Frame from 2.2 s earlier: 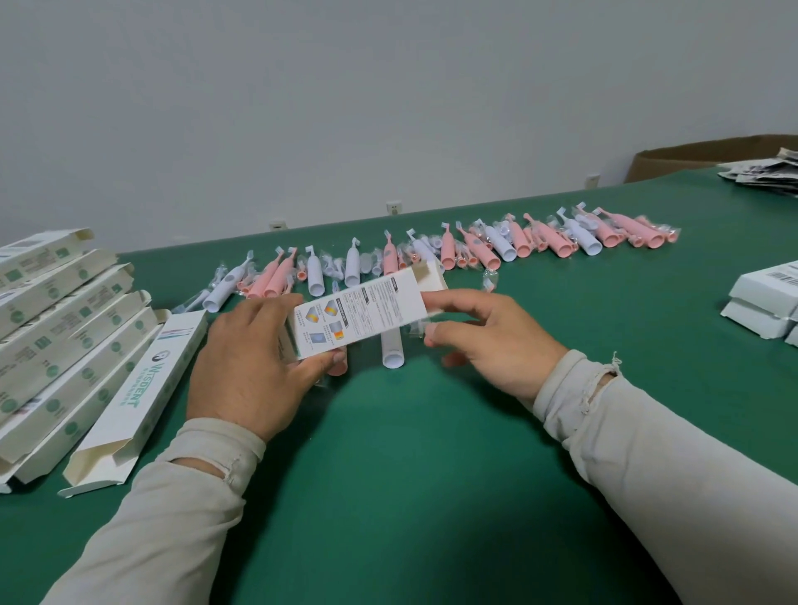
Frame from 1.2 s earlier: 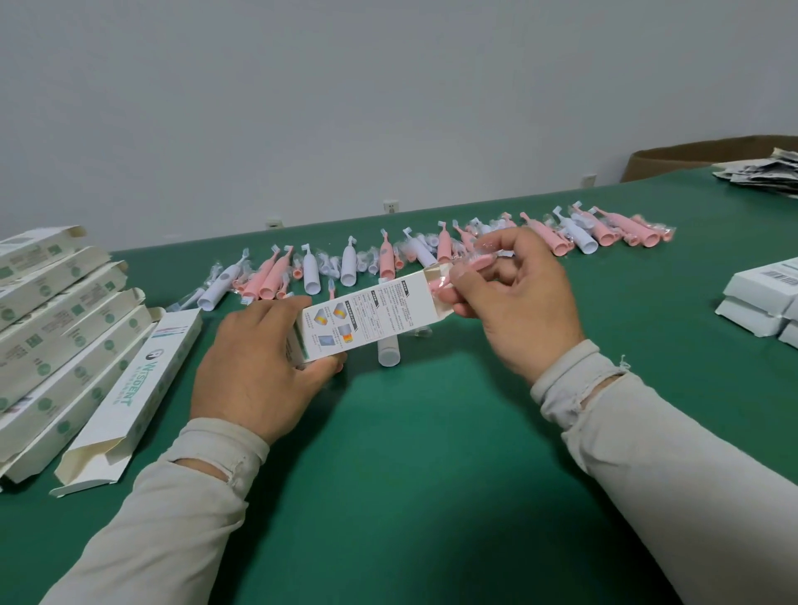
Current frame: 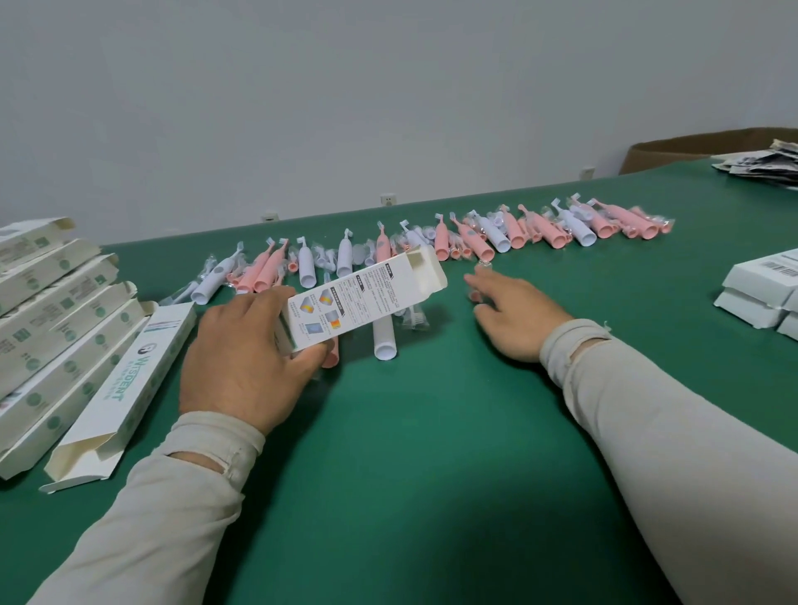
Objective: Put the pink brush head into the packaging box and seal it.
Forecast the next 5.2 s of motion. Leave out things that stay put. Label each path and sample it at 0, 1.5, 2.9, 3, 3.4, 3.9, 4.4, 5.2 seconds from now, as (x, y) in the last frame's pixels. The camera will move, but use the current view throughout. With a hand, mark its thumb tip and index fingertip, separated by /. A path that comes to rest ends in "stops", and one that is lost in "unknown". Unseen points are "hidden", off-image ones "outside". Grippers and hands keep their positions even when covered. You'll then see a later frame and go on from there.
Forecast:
white toothbrush packaging box: (358, 299) (365, 307) (365, 299) (365, 299) (365, 295) (368, 299) (383, 296) (677, 199)
wrapped pink brush head: (480, 281) (442, 260) hidden hidden hidden hidden hidden hidden
left hand: (324, 342)/(288, 296) (338, 347)/(311, 293) (340, 343)/(314, 296) (340, 345)/(314, 296) (336, 343)/(307, 290) (338, 344)/(308, 290) (343, 354)/(313, 283) (488, 317)/(456, 262)
right hand: (477, 311)/(464, 288) (434, 247)/(410, 270) (434, 280)/(412, 247) (432, 279)/(414, 250) (445, 260)/(451, 239) (439, 274)/(438, 260) (452, 272)/(445, 263) (631, 253)/(625, 237)

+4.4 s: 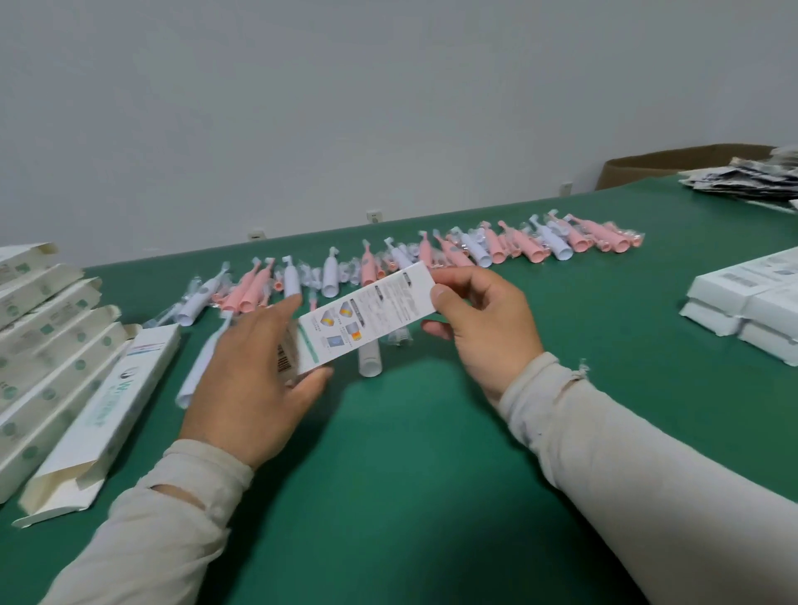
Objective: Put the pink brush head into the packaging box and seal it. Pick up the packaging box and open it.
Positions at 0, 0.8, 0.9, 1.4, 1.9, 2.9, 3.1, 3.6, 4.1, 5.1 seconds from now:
white toothbrush packaging box: (364, 316) (625, 224) (744, 207) (793, 256) (715, 266) stops
white toothbrush packaging box: (107, 414) (107, 414) (107, 414) (107, 414) (107, 414) (119, 383) (100, 382) (371, 252) (306, 352) (246, 323)
left hand: (327, 372)/(297, 304) (464, 334)/(433, 282) (436, 356)/(431, 330) (423, 373)/(428, 371) (410, 363)/(415, 367) (137, 412)/(91, 411) (109, 414)/(65, 417) (395, 351)/(370, 290) (256, 293)/(294, 294) (289, 310)/(317, 303)
right hand: (432, 290)/(424, 282) (594, 270)/(589, 256) (694, 254)/(695, 241) (736, 289)/(748, 288) (572, 281)/(590, 256) (400, 325)/(402, 317) (400, 324)/(402, 315) (364, 323)/(354, 345) (366, 350)/(347, 375) (319, 369)/(337, 365)

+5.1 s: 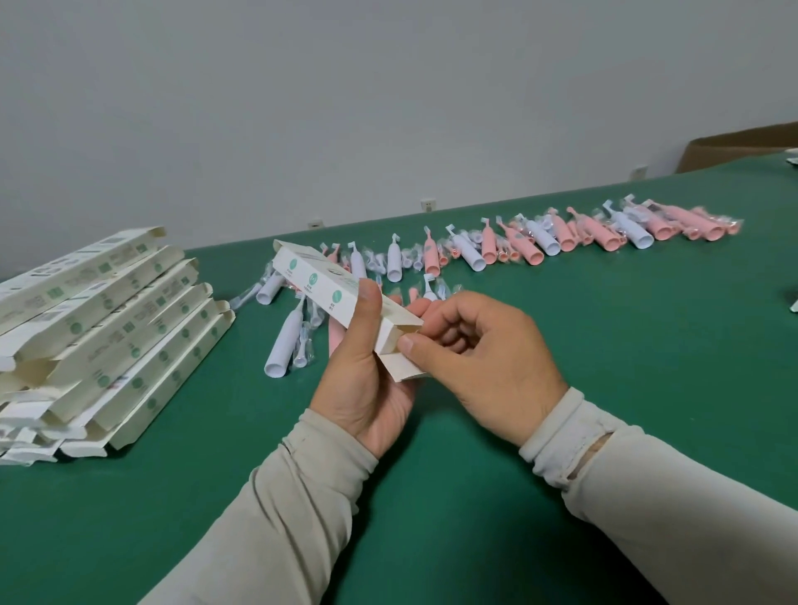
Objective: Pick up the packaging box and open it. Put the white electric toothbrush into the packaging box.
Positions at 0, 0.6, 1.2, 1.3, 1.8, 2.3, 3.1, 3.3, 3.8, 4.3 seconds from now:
white toothbrush packaging box: (343, 297) (339, 306) (343, 298) (340, 298) (319, 254) (433, 300) (434, 292) (404, 300) (352, 276) (370, 283)
white electric toothbrush: (429, 292) (429, 292) (429, 292) (429, 292) (429, 292) (429, 292) (429, 292) (429, 292) (427, 307) (457, 308)
wrapped white brush head: (446, 297) (446, 297) (446, 297) (446, 297) (446, 297) (446, 297) (446, 297) (446, 297) (446, 297) (463, 292)
left hand: (375, 288)/(392, 285) (350, 282)/(400, 281) (365, 272)/(393, 280) (362, 271)/(394, 279) (411, 286)/(385, 281) (375, 358)/(362, 308) (408, 333)/(371, 301) (391, 340)/(361, 303) (347, 307)/(296, 288) (359, 313)/(307, 295)
right hand: (400, 345)/(418, 342) (413, 341)/(407, 335) (415, 336)/(402, 320) (416, 337)/(400, 321) (441, 305)/(437, 298) (502, 254)/(480, 266) (467, 305)/(461, 248) (462, 310)/(442, 268) (423, 330)/(419, 322) (449, 337)/(467, 304)

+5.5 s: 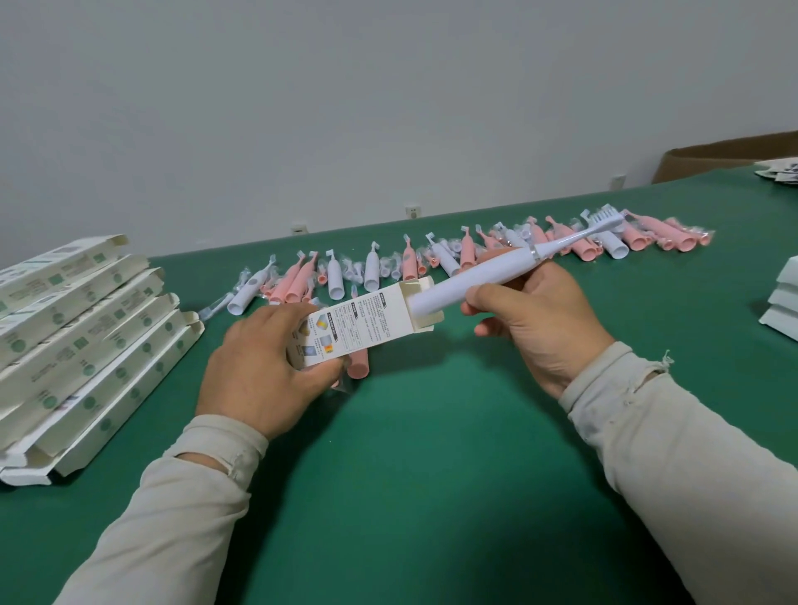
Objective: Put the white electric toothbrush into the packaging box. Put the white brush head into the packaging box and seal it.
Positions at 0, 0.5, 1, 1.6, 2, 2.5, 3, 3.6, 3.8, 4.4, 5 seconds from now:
white toothbrush packaging box: (362, 323) (361, 324) (364, 319) (368, 318) (372, 322) (377, 314) stops
white electric toothbrush: (505, 266) (436, 310) (424, 314) (426, 315) hidden hidden hidden hidden hidden hidden hidden
wrapped white brush head: hidden hidden hidden hidden (525, 309) (525, 309) (525, 309) (525, 309) (520, 321) (507, 357) (501, 322)
wrapped white brush head: (548, 302) (548, 302) (548, 302) (548, 302) (548, 302) (548, 302) (548, 302) (548, 302) (538, 320) hidden hidden
left hand: (341, 361)/(318, 311) (345, 352)/(320, 308) (344, 351)/(316, 305) (352, 352)/(323, 307) (374, 359)/(327, 302) (335, 359)/(313, 301) (336, 359)/(317, 299) (325, 356)/(312, 301) (328, 355)/(312, 299) stops
right hand: (468, 297)/(469, 273) (503, 262)/(497, 276) (457, 299)/(457, 285) (465, 310)/(450, 298) (419, 330)/(422, 313) (448, 306)/(437, 304) (447, 313)/(436, 302) (559, 306)/(541, 280) (546, 327)/(512, 293) (513, 312)/(496, 302) (494, 308)/(493, 303)

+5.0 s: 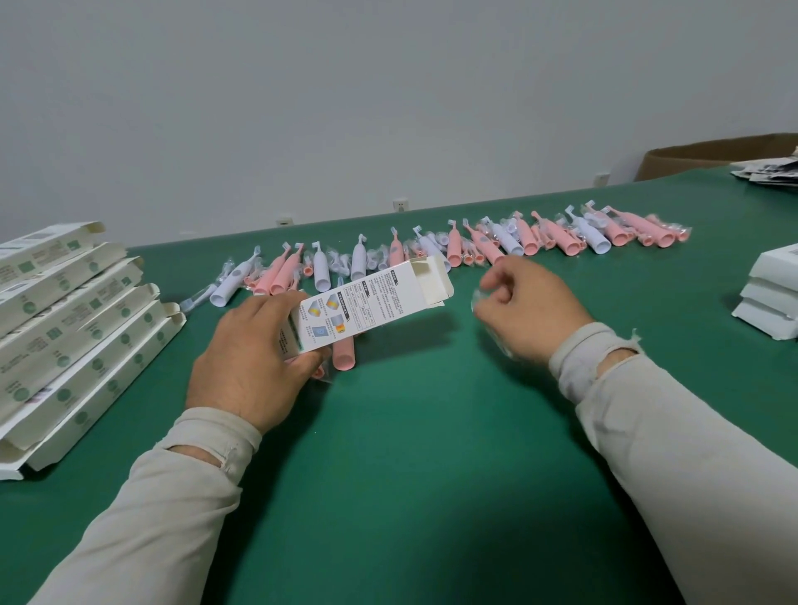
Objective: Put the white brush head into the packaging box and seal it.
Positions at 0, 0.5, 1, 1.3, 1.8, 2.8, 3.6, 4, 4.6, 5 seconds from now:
wrapped white brush head: (486, 312) (452, 264) (442, 284) hidden hidden hidden hidden hidden hidden hidden
wrapped white brush head: hidden (513, 344) hidden hidden hidden (492, 259) (449, 280) (447, 279) hidden hidden
left hand: (320, 346)/(301, 290) (320, 349)/(307, 291) (329, 353)/(319, 294) (327, 350)/(318, 293) (335, 350)/(321, 294) (322, 346)/(306, 289) (326, 350)/(312, 294) (329, 352)/(317, 294) (340, 353)/(324, 296) (329, 353)/(320, 295)
right hand: (480, 300)/(479, 295) (475, 262)/(486, 253) (446, 278)/(453, 279) (458, 286)/(457, 274) (440, 293)/(442, 283) (500, 281)/(508, 277) (468, 277)/(464, 271) (469, 275)/(463, 274) (463, 288)/(456, 260) (448, 302)/(430, 269)

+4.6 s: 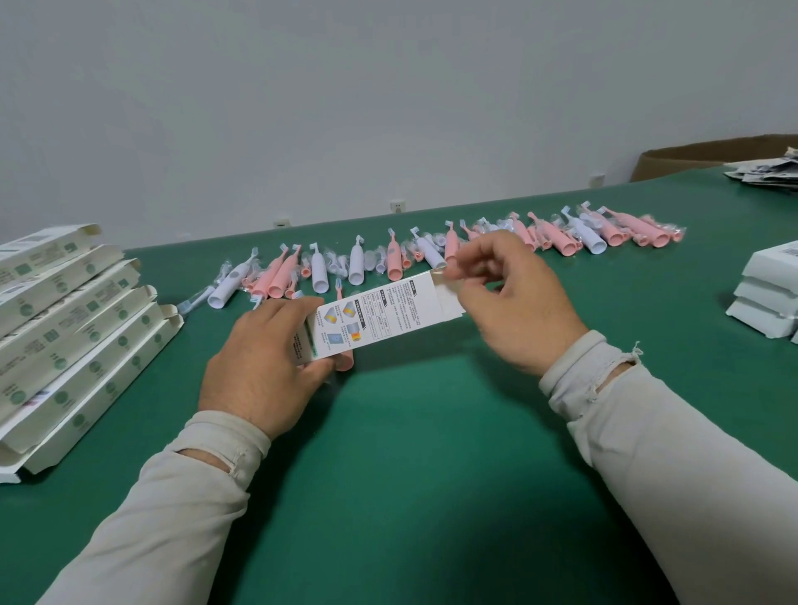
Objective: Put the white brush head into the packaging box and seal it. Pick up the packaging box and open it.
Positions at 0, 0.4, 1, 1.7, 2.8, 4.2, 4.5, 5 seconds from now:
white toothbrush packaging box: (379, 313) (376, 310) (373, 304) (367, 298) outside hidden hidden hidden
white toothbrush packaging box: (41, 250) (41, 250) (41, 250) (41, 250) (41, 250) (41, 250) outside outside
left hand: (338, 354)/(322, 297) (327, 354)/(318, 296) (331, 351)/(317, 293) (342, 349)/(317, 290) (485, 400)/(476, 365) (293, 343)/(284, 316) outside outside
right hand: (461, 288)/(454, 260) (446, 302)/(427, 270) (440, 269)/(446, 242) (432, 282)/(422, 265) outside (383, 362)/(386, 367) (379, 359)/(382, 366) (388, 344)/(385, 348)

